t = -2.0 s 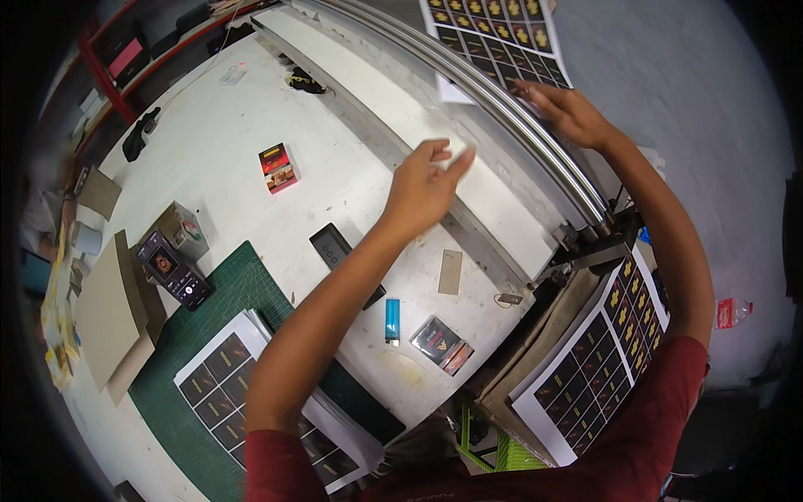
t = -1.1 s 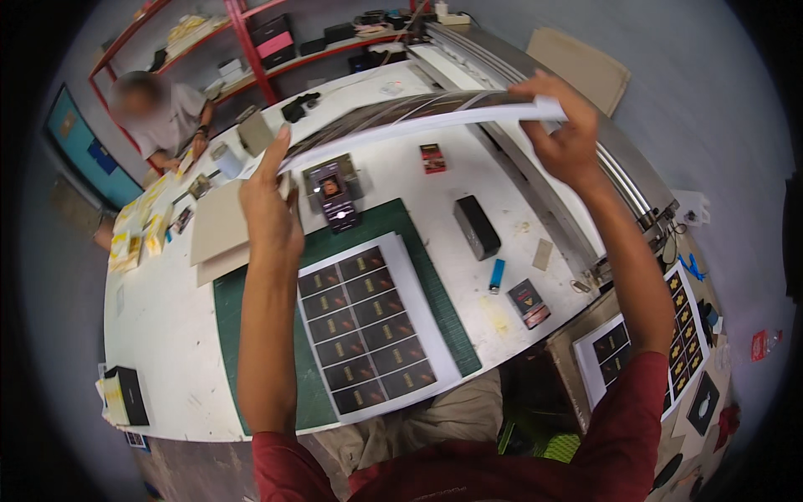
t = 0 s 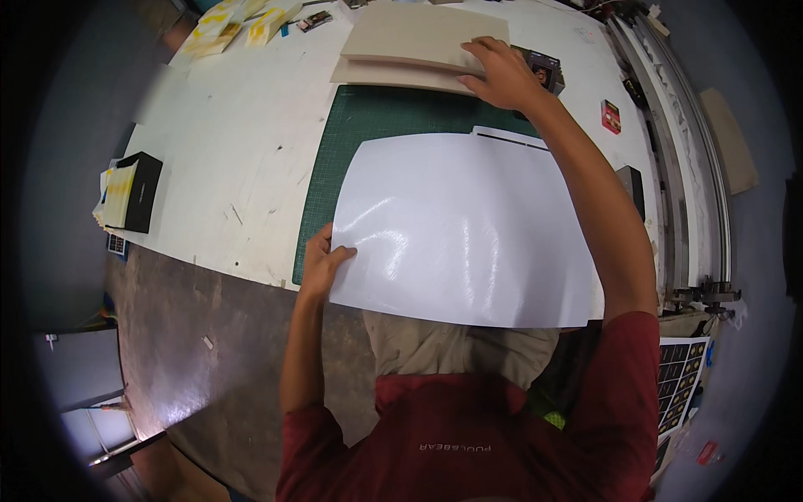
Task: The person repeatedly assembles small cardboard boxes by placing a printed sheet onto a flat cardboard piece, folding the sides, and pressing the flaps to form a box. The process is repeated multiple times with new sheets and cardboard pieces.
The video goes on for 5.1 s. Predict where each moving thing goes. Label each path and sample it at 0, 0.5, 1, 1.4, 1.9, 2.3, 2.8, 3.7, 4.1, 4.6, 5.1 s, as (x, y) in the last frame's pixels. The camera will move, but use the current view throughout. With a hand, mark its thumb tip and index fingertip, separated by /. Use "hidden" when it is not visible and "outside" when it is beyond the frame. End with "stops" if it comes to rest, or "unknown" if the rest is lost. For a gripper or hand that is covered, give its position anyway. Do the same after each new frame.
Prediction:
black and yellow printed sheet: (462, 226) (454, 218) (458, 214) (461, 216) (469, 212) (469, 212) (469, 212) (469, 212) (469, 212) (442, 223) (439, 227)
beige cardboard piece: (424, 34) (421, 39) (422, 37) (490, 49) (553, 206) (531, 214) (527, 216) stops
left hand: (351, 251)/(354, 229) (344, 241)/(348, 218) (346, 236)/(348, 217) (343, 231)/(343, 211) (445, 240)/(439, 210) (475, 270)/(466, 224) (474, 273)/(468, 228) (475, 271)/(476, 235) (467, 281)/(472, 238) (389, 253)/(358, 238) (494, 237)/(469, 182)
right hand: (468, 77)/(470, 44) (464, 72)/(469, 58) (472, 75)/(467, 62) (542, 68)/(551, 58) (618, 179)/(622, 166) (587, 179)/(589, 168) (584, 182)/(586, 171) (586, 183)/(597, 171) (528, 255)/(532, 237) (531, 257)/(529, 238) (631, 262)/(637, 237)

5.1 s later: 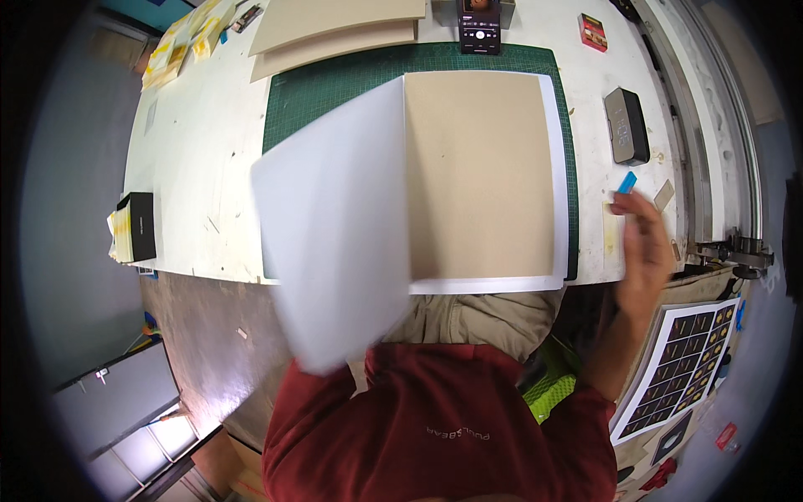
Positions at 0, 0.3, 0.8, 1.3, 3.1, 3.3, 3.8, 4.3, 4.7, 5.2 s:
black and yellow printed sheet: (376, 201) (372, 190) (440, 164) (489, 173) stops
black and yellow printed sheet: (678, 366) (678, 366) (678, 366) (678, 366) (712, 400) (718, 410) hidden hidden (754, 108) (693, 65)
left hand: (450, 198)/(414, 141) (423, 113)/(382, 75) (470, 117)/(431, 75) (499, 201)/(466, 136) (482, 229)/(472, 169) (459, 219)/(459, 164) (478, 249)/(470, 187) (640, 202)/(661, 158) (729, 121)/(711, 123) (647, 46)/(635, 42)
right hand: (622, 222)/(631, 188) (499, 249)/(508, 212) (537, 242)/(534, 213) (524, 259)/(529, 218) (703, 441)/(701, 439) (706, 462)/(702, 462) unknown

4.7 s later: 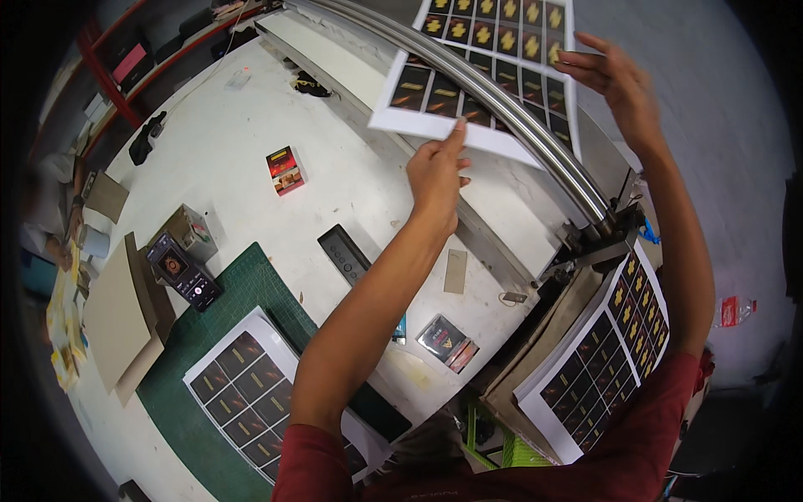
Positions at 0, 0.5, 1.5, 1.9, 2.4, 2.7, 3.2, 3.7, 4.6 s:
black and yellow printed sheet: (489, 69) (318, 183) (249, 454) (237, 438) (242, 436) (249, 439) (245, 429) (222, 476) (222, 476)
beige cardboard piece: (110, 314) (110, 314) (110, 314) (128, 281) (143, 304) (200, 334) (299, 366) (286, 391) (285, 396)
left hand: (466, 127)/(456, 140) (256, 235)/(252, 232) (210, 473)/(184, 448) (203, 457)/(183, 431) (200, 456)/(178, 429) (199, 458)/(177, 431) (194, 453)/(165, 438) (278, 473)/(246, 453) (284, 471)/(256, 448)
right hand: (606, 52)/(573, 41) (491, 206)/(470, 159) (181, 351)/(165, 333) (154, 327)/(137, 308) (152, 321)/(140, 310) (165, 315)/(166, 272) (275, 322)/(277, 285) (275, 315)/(276, 287) (280, 315)/(282, 287)

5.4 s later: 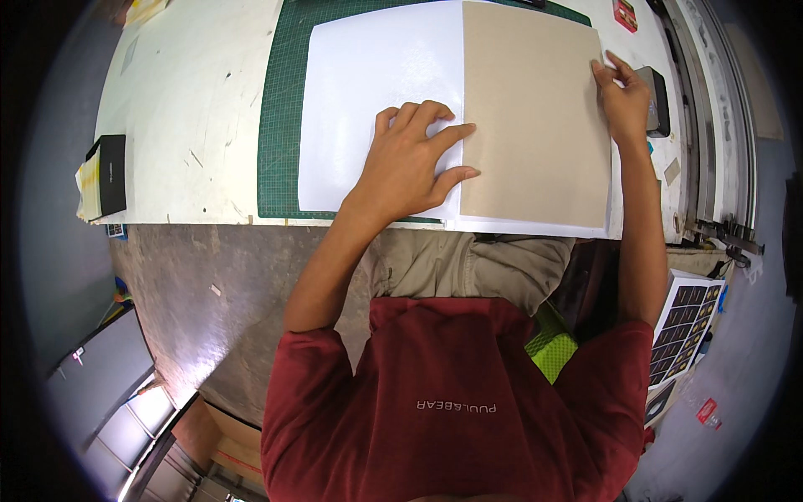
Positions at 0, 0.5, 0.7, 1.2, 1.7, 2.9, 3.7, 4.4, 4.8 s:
black and yellow printed sheet: (448, 94) (448, 94) (448, 94) (453, 114) (535, 116) (527, 129) stops
black and yellow printed sheet: (684, 326) (684, 326) (684, 326) (684, 326) (684, 326) (684, 326) (684, 326) (705, 389) hidden
left hand: (472, 172)/(467, 130) (462, 192)/(457, 135) (408, 220)/(354, 183) (498, 137)/(443, 55) (525, 152)/(478, 66) (520, 207)/(506, 133) (558, 54)/(524, 10) (543, 54)/(524, 9) (594, 62)/(612, 13)
right hand: (597, 67)/(606, 55) (546, 154)/(552, 136) (548, 157)/(551, 137) (570, 163)/(560, 137) (556, 207)/(566, 157) (541, 210)/(559, 169) (633, 357)/(654, 348) (685, 435)/(681, 431) unknown

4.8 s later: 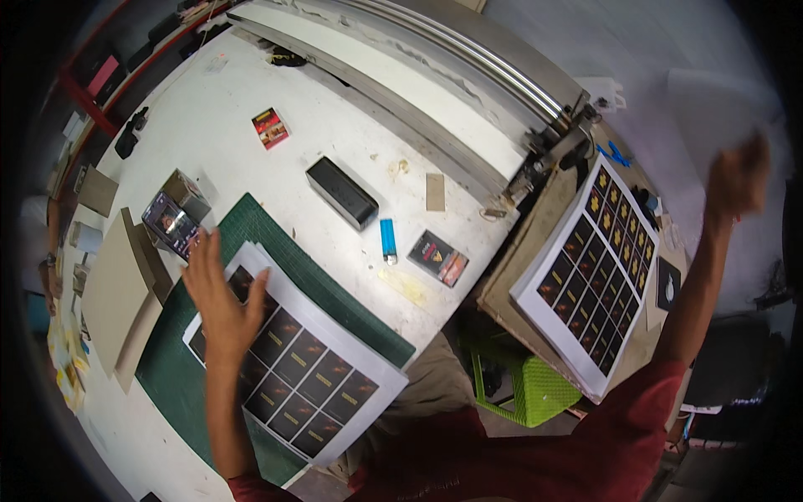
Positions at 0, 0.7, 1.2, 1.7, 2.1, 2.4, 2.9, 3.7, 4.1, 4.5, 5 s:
black and yellow printed sheet: (715, 125) (453, 15) (331, 94) (149, 418) (204, 454) (255, 427) (246, 433) (248, 438) (234, 483) stops
beige cardboard piece: (113, 291) (113, 291) (113, 291) (113, 291) (113, 291) (113, 291) (118, 325) (165, 271) (278, 310) (281, 365) (284, 363)
left hand: (254, 278)/(209, 237) (441, 73)/(428, 87) (286, 132)/(277, 143) (103, 450)/(86, 417) outside/(166, 484) (222, 470)/(205, 453) (222, 462)/(205, 445) (201, 455)/(181, 450) (283, 450)/(240, 434) (308, 446)/(262, 425) (311, 442)/(267, 422)
right hand: (735, 132)/(742, 121) (491, 23)/(476, 16) (470, 98)/(451, 71) (131, 207)/(71, 188) (120, 337)/(102, 319) (168, 319)/(134, 300) (151, 302)/(136, 285) (152, 173)/(154, 139) (251, 226)/(245, 208) (273, 249)/(266, 233) (275, 251)/(268, 235)

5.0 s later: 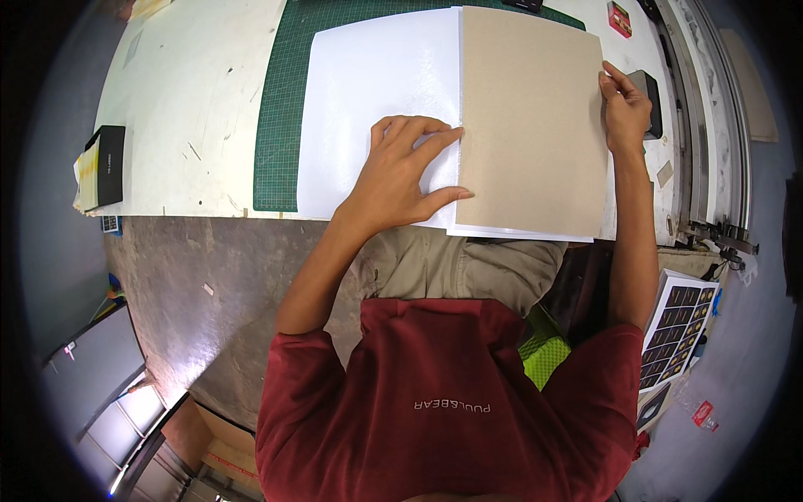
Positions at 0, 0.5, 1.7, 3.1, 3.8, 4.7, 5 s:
black and yellow printed sheet: (443, 107) (443, 107) (420, 125) (539, 124) (536, 107) stops
black and yellow printed sheet: (678, 329) (678, 329) (678, 329) (678, 329) (677, 344) (771, 158) (749, 130)
left hand: (462, 196)/(459, 133) (464, 195)/(465, 145) (319, 181)/(251, 187) (586, 209)/(584, 155) (552, 246)/(578, 176) (703, 174)/(702, 154) (724, 140)/(708, 142)
right hand: (601, 75)/(602, 64) (599, 77)/(599, 66) (543, 147)/(539, 123) (557, 221)/(572, 199) (666, 368)/(667, 361) (753, 178)/(753, 162) (771, 187)/(771, 173)

